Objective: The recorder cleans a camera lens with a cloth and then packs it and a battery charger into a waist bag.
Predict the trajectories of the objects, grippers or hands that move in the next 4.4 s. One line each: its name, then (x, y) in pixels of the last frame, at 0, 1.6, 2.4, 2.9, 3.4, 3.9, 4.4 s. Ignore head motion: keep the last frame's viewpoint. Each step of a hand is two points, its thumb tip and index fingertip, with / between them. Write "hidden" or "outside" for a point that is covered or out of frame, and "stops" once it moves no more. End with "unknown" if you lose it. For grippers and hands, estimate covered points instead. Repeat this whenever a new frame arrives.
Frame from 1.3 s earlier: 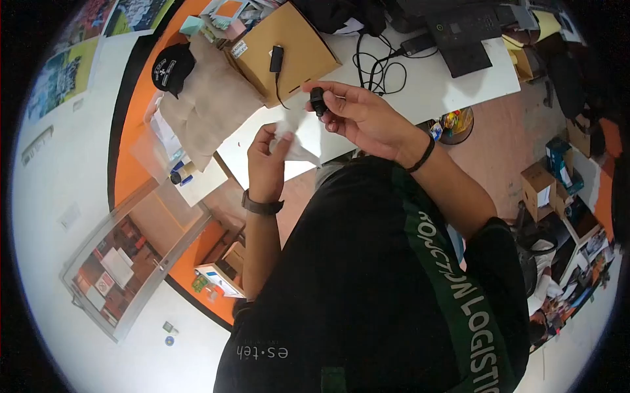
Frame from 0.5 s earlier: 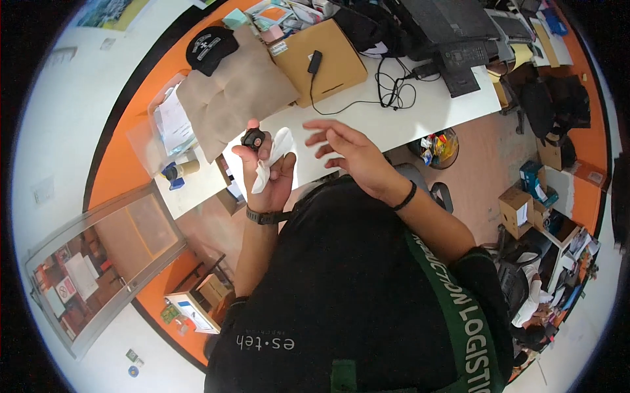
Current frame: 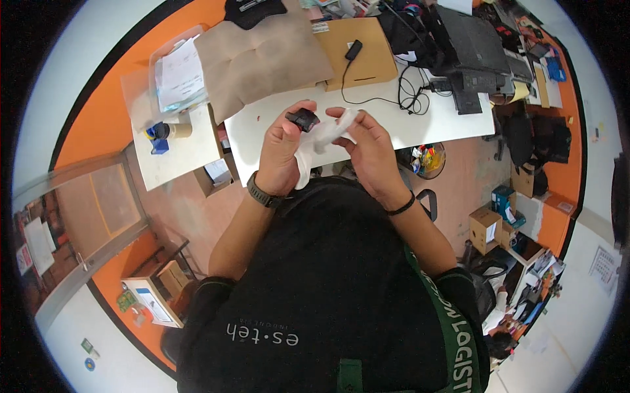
small black pod with nozzle: (303, 120) (285, 157) (279, 156) (277, 153) (275, 151) (272, 148) (269, 156)
white tissue: (319, 140) (329, 187) (331, 170) (330, 167) (323, 168) (343, 154) (325, 159)
left hand: (280, 126)/(310, 105) (308, 151)/(314, 156) (303, 161)/(306, 140) (305, 163)/(302, 158) (296, 144)/(297, 160) (285, 155)/(285, 136) (300, 160)/(298, 141)
right hand: (352, 118)/(339, 113) (311, 179)/(315, 170) (310, 163)/(316, 152) (309, 168)/(315, 156) (304, 160)/(303, 150) (325, 145)/(321, 135) (308, 156)/(310, 146)

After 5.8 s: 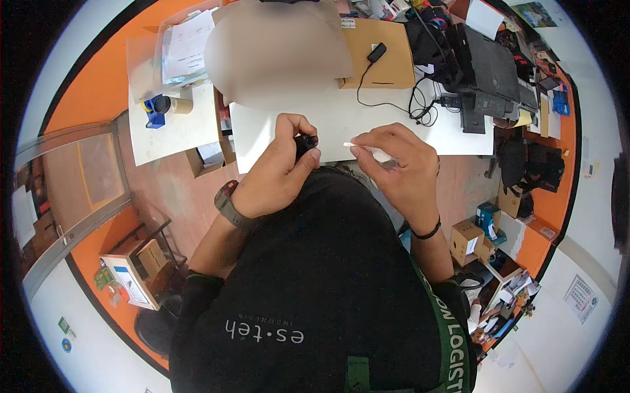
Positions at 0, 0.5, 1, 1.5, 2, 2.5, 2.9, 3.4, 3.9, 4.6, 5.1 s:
small black pod with nozzle: (305, 144) (317, 156) (329, 163) (328, 154) (326, 155) (325, 152) (326, 152) (319, 142) (300, 130) (293, 131) (284, 147)
white tissue: (377, 154) (373, 161) (374, 168) (373, 165) (366, 172) (364, 165) (363, 172) (362, 170) (351, 165) (343, 153) (335, 181)
left hand: (322, 156)/(312, 132) (333, 172)/(317, 143) (341, 179)/(327, 149) (333, 168)/(329, 140) (332, 169)/(327, 141) (330, 168)/(326, 138) (326, 161)/(326, 138) (320, 158)/(322, 119) (308, 147)/(308, 99) (302, 145)/(307, 109) (293, 154)/(290, 129)
right hand: (360, 149)/(360, 138) (354, 158)/(355, 146) (355, 164)/(355, 153) (356, 163)/(360, 151) (351, 161)/(355, 150) (358, 158)/(357, 149) (348, 161)/(351, 152) (346, 160)/(348, 149) (331, 150)/(333, 139) (320, 139)/(321, 127) (312, 145)/(311, 139)

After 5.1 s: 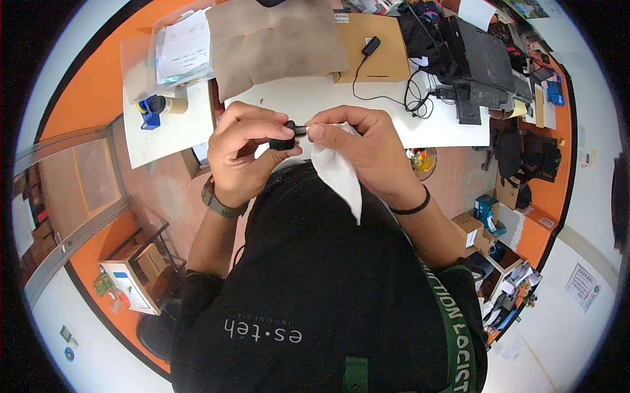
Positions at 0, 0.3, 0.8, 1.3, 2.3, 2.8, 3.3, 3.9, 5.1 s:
small black pod with nozzle: (283, 137) (288, 117) (300, 133) (311, 159) (298, 148) (293, 144) (296, 127) (310, 144) (297, 150)
white tissue: (336, 169) (332, 151) (345, 149) (353, 192) (349, 138) (328, 136) (362, 124) (338, 154) (353, 161)
left hand: (292, 144)/(289, 117) (291, 134)/(289, 98) (296, 141)/(306, 109) (294, 170)/(302, 163) (316, 156)/(319, 143) (324, 143)/(326, 137) (275, 117)/(311, 107) (332, 151)/(320, 141) (331, 153)/(330, 140)
right hand: (312, 134)/(310, 128) (323, 131)/(322, 114) (330, 142)/(328, 130) (322, 154)/(318, 158) (363, 122)/(389, 94) (353, 135)/(352, 106) (365, 130)/(370, 130) (344, 157)/(346, 151) (348, 155)/(348, 145)

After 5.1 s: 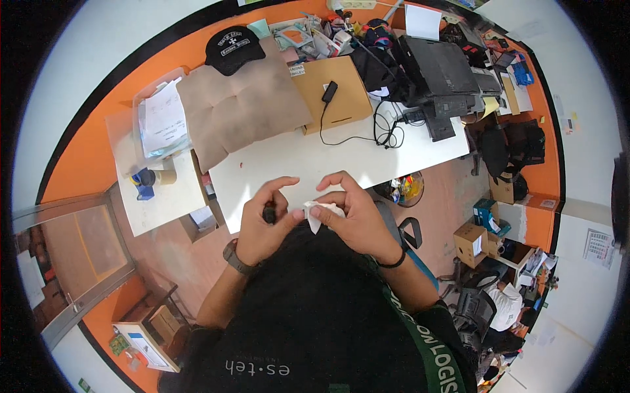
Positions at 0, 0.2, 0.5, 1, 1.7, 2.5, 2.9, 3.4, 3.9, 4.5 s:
small black pod with nozzle: (270, 213) (273, 228) (274, 225) (267, 213) (273, 210) (272, 220) (272, 221) (271, 223) (271, 226) (272, 210)
white tissue: (321, 213) (323, 219) (321, 218) (313, 212) (319, 230) (324, 229) (331, 235) (316, 229) (326, 235) (318, 236)
left hand: (300, 210)/(298, 198) (306, 224)/(302, 208) (304, 221)/(297, 210) (295, 209)/(288, 208) (296, 209)/(299, 209) (299, 221)/(295, 222) (302, 240)/(302, 235) (304, 226)/(287, 219) (302, 235)/(313, 222) (301, 232)/(299, 187)
right hand: (315, 209)/(313, 199) (309, 216)/(311, 212) (305, 215)/(303, 215) (301, 213)/(302, 207) (305, 225)/(303, 208) (307, 234)/(305, 219) (312, 235)/(302, 236) (306, 236)/(299, 215) (318, 231)/(309, 227) (311, 238)/(303, 222)

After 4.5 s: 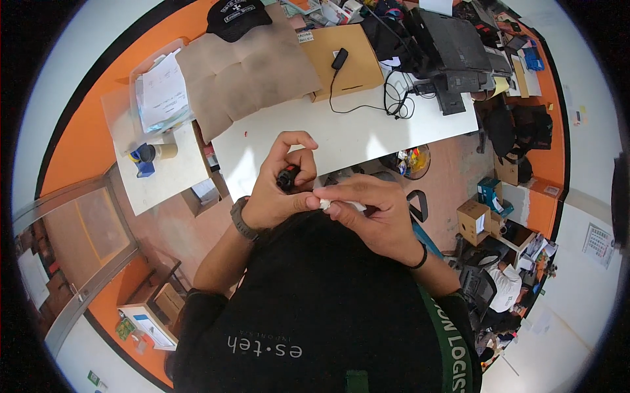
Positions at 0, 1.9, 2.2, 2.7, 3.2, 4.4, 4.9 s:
small black pod with nozzle: (287, 178) (286, 189) (278, 187) (301, 180) (288, 172) (293, 154) (308, 161)
white tissue: (338, 205) (323, 184) (313, 181) (354, 178) (336, 167) hidden hidden
left hand: (321, 202)/(317, 153) (311, 180)/(313, 181) (309, 180)/(304, 184) (307, 193)/(309, 167) (309, 182)/(304, 160) (305, 161)/(297, 143) (317, 170)/(305, 152)
right hand: (330, 208)/(321, 191) (326, 194)/(329, 187) (323, 196)/(325, 188) (336, 175)/(340, 166) (337, 165)/(336, 161) (349, 161)/(350, 164) (347, 161)/(348, 167)

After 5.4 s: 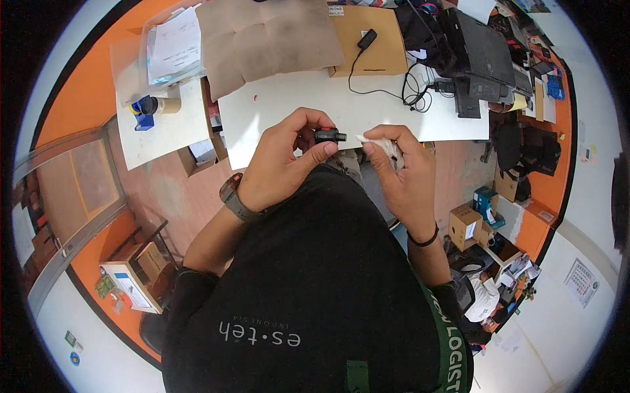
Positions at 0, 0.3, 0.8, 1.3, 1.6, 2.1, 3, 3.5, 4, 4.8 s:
small black pod with nozzle: (328, 137) (332, 139) (334, 151) (332, 145) (325, 152) (340, 168) (348, 167) (338, 147) (343, 161) (331, 127)
white tissue: (382, 147) (382, 151) (380, 162) (370, 164) (367, 157) (384, 168) (404, 174) (385, 154) (385, 172) (373, 139)
left hand: (337, 148)/(329, 128) (339, 153)/(331, 131) (341, 160)/(336, 143) (339, 155)/(332, 141) (332, 160)/(323, 139) (340, 176)/(342, 155) (348, 181)/(341, 155) (334, 156)/(336, 132) (332, 168)/(339, 148) (329, 143)/(326, 121)
right hand: (373, 143)/(373, 131) (365, 145)/(368, 136) (357, 159)/(357, 147) (358, 154)/(360, 144) (347, 162)/(349, 153) (364, 168)/(365, 154) (373, 175)/(392, 151) (362, 157)/(366, 139) (368, 168)/(372, 155) (356, 137)/(357, 129)

